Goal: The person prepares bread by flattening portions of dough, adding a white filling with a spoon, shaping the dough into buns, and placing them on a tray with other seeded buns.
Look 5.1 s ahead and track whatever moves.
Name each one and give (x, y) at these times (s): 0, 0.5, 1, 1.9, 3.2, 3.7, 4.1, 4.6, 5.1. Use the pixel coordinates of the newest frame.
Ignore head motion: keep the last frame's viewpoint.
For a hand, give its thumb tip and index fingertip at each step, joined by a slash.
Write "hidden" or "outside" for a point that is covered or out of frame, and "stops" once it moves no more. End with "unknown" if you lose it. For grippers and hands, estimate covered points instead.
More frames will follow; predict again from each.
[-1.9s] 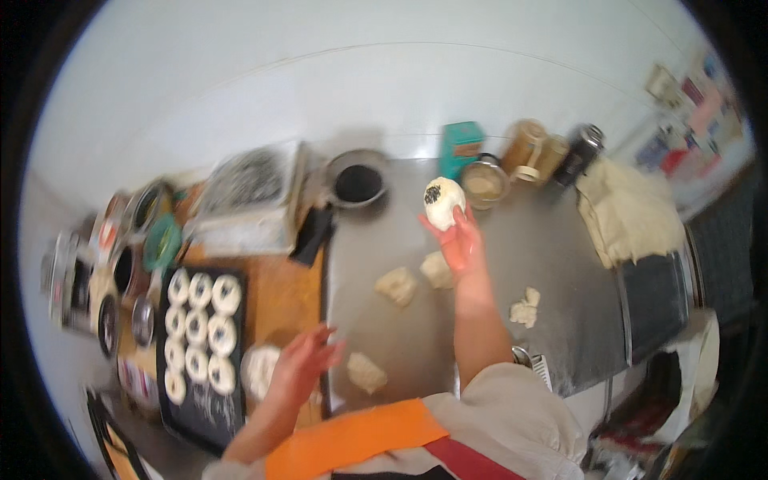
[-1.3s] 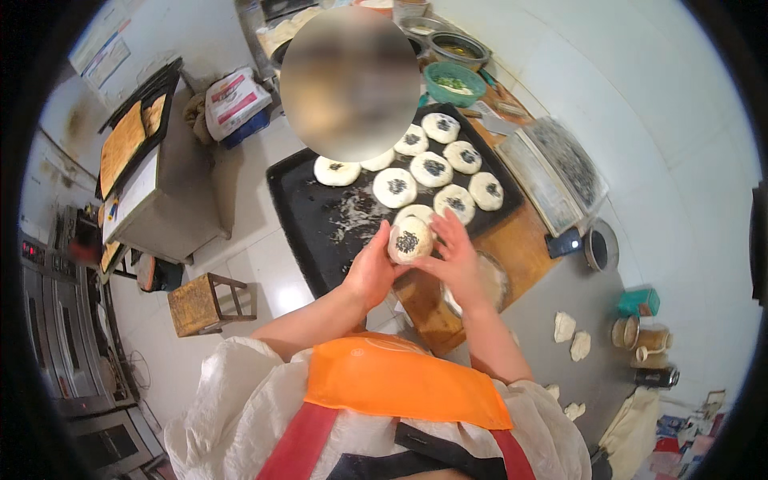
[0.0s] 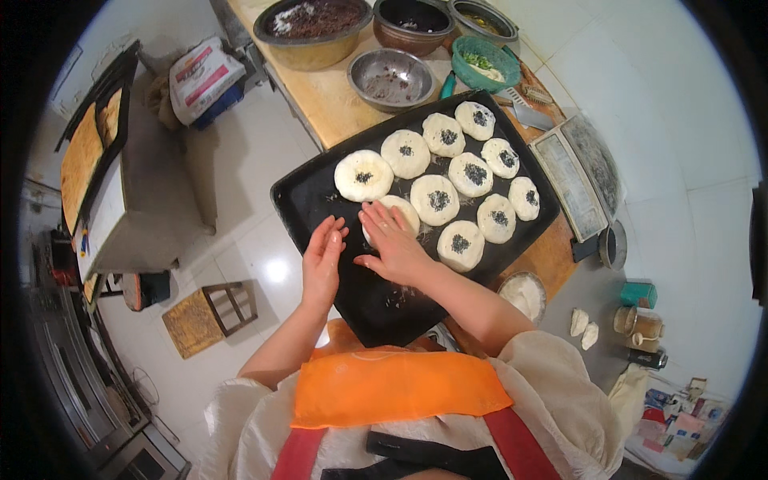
white dough portion: (534, 351) (534, 351) (534, 351) (534, 351) hidden (547, 355) (580, 359) (581, 339) (579, 349)
left hand: (334, 232)/(334, 215) (371, 199)/(364, 161) (416, 230)/(413, 199) (555, 356)/(561, 320) (602, 356)/(601, 362) (564, 339)/(548, 333) (585, 325)/(575, 330) (579, 299)/(577, 308) (585, 312)/(578, 318)
right hand: (357, 264)/(363, 217) (375, 259)/(387, 217) (548, 344)/(559, 336) (546, 412)/(559, 406) (566, 382)/(588, 366) (544, 346)/(548, 338) (594, 342)/(591, 339) (595, 333)/(589, 327) (598, 330)/(582, 327)

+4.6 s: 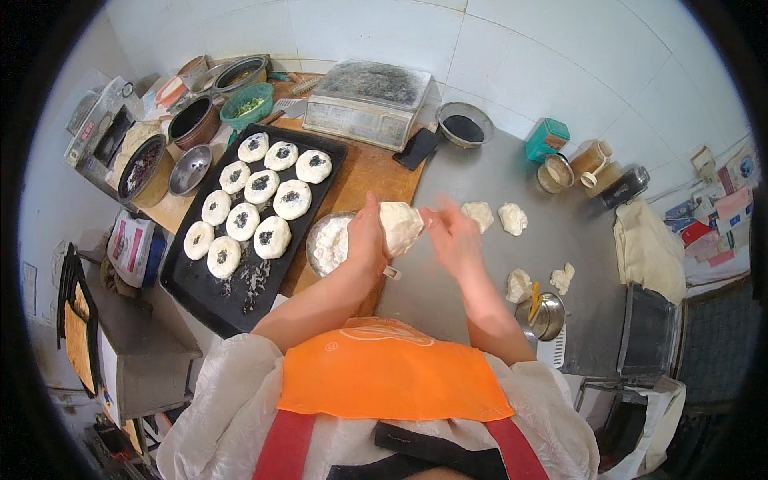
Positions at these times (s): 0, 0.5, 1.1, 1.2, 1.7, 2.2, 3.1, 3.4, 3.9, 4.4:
white dough portion: (400, 227) (412, 236) (435, 237) (435, 241) (412, 281) (430, 267) (393, 238) (378, 242) (353, 228) (368, 224)
left hand: (369, 195)/(393, 204) (391, 199)/(415, 211) (437, 241)/(433, 209) (447, 252)/(447, 221) (447, 267)/(457, 265) (469, 252)/(467, 247) (368, 205)/(393, 213) (363, 195)/(374, 222) (310, 202)/(336, 205) (313, 206)/(353, 215)
right hand: (425, 208)/(428, 209) (427, 202)/(419, 215) (444, 204)/(433, 213) (439, 206)/(431, 212) (447, 242)/(460, 252) (596, 242)/(597, 243) (420, 220)/(416, 226) (385, 200)/(380, 208) (365, 222)/(369, 217) (352, 208)/(353, 215)

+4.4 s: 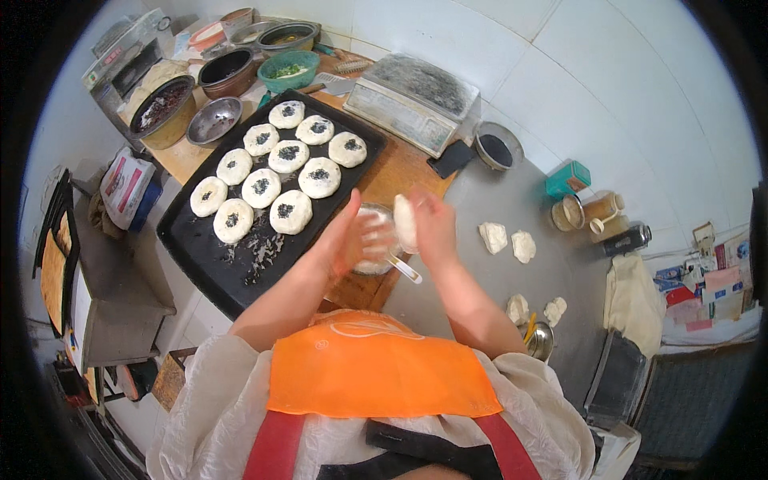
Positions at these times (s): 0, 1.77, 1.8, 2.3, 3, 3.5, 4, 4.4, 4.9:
white dough portion: (406, 223) (346, 231) (342, 227) (309, 219) (326, 250) (323, 244) (353, 244) (358, 247) (356, 250)
metal spoon: (400, 265) hidden hidden (381, 249) (391, 258) (385, 253) (373, 255) (397, 236) (382, 250)
left hand: (357, 191)/(390, 209) (325, 198)/(361, 203) (320, 198)/(353, 200) (306, 229)/(310, 203) (326, 244)/(332, 234) (318, 237)/(330, 228) (347, 252)/(359, 225) (338, 218)/(365, 215) (333, 216)/(365, 218)
right hand: (404, 205)/(398, 212) (352, 274)/(352, 250) (360, 266)/(363, 243) (391, 269)/(389, 255) (404, 273)/(402, 261) (406, 268)/(398, 259) (384, 287)/(379, 263) (418, 254)/(411, 238) (410, 252)/(405, 251)

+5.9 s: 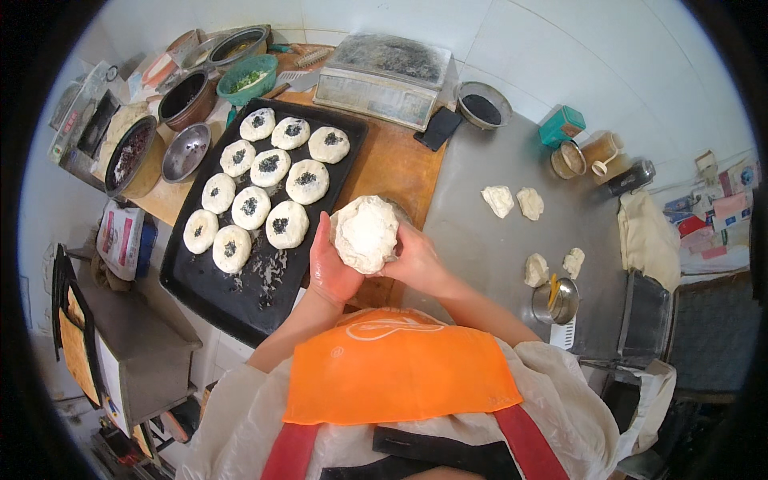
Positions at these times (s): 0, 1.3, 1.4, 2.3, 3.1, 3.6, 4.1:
white dough portion: (365, 234) (365, 241) (369, 242) (378, 239) (385, 242) (440, 218) (485, 162)
left hand: (323, 213)/(363, 203) (334, 216)/(367, 216) (343, 218)/(375, 222) (342, 206)/(382, 206) (361, 201)/(398, 211) (415, 182)/(443, 196) (442, 162)/(450, 173)
right hand: (372, 265)/(380, 215) (371, 269)/(366, 245) (379, 266)/(369, 246) (387, 239)/(388, 231) (389, 245)/(390, 227) (453, 215)/(453, 197) (491, 160)/(484, 149)

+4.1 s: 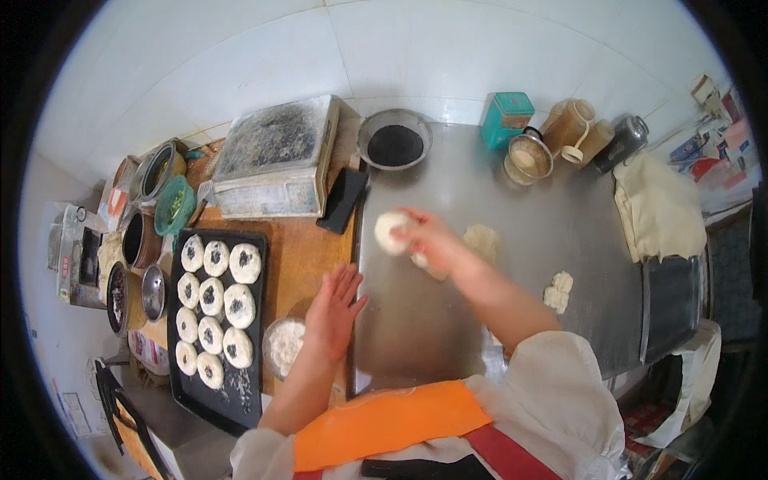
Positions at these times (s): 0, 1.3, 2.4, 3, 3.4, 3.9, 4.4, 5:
white dough portion: (392, 232) (527, 158) (237, 387) (236, 390) (241, 384) (241, 380) (242, 379) (237, 384)
white dough portion: (430, 264) (430, 264) (430, 264) (430, 264) (430, 264) (430, 264) (430, 264) (391, 262)
left hand: (321, 274)/(350, 266) (336, 306)/(362, 306) (223, 385)/(242, 365) (206, 412)/(212, 402) (241, 410)/(246, 405) (249, 386)/(258, 385) (263, 387)/(249, 366) (300, 359)/(298, 336)
right hand: (394, 232)/(392, 210) (529, 158)/(529, 147) (259, 394)/(244, 353) (235, 386)/(233, 369) (237, 381)/(243, 380) (238, 369)/(245, 370) (274, 352)/(271, 346) (393, 267)/(397, 251)

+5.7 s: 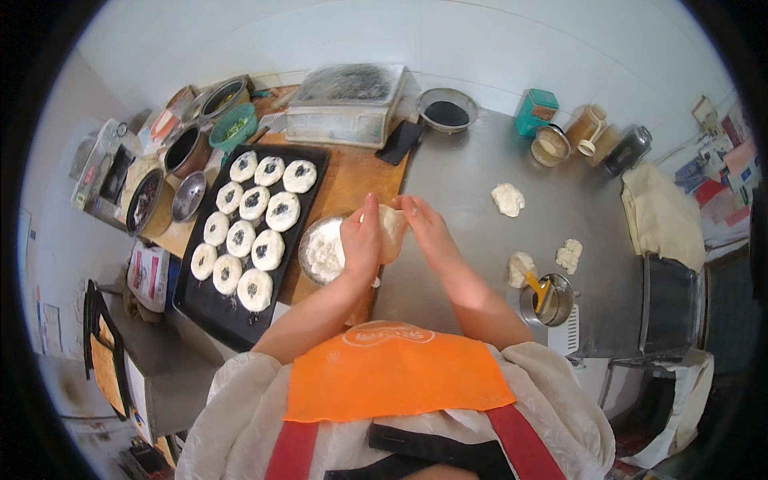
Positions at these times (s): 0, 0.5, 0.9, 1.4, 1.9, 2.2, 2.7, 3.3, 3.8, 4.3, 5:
white dough portion: (389, 233) (348, 226) (333, 247) (290, 245) (269, 257) (291, 253) (312, 257) (317, 256) (339, 251) (328, 258) (318, 248)
metal spoon: (373, 281) (373, 281) (373, 281) (357, 269) (342, 259) (355, 260) (366, 260) (365, 250) (343, 247) (353, 255) (356, 260)
left hand: (372, 195)/(387, 217) (314, 223)/(348, 234) (311, 214)/(327, 226) (271, 233)/(293, 224) (255, 243)/(266, 238) (273, 241)/(289, 234) (293, 245)/(311, 238) (295, 238)/(315, 238) (310, 233)/(336, 228) (300, 236)/(330, 230) (283, 232)/(315, 224)
right hand: (401, 196)/(396, 215) (357, 187)/(343, 199) (326, 201)/(326, 222) (306, 278)/(308, 255) (349, 268)/(352, 261) (366, 278)/(362, 267) (373, 269)/(373, 261) (377, 264)/(374, 254) (366, 271)/(350, 250) (372, 254)/(369, 254) (346, 260)/(345, 240)

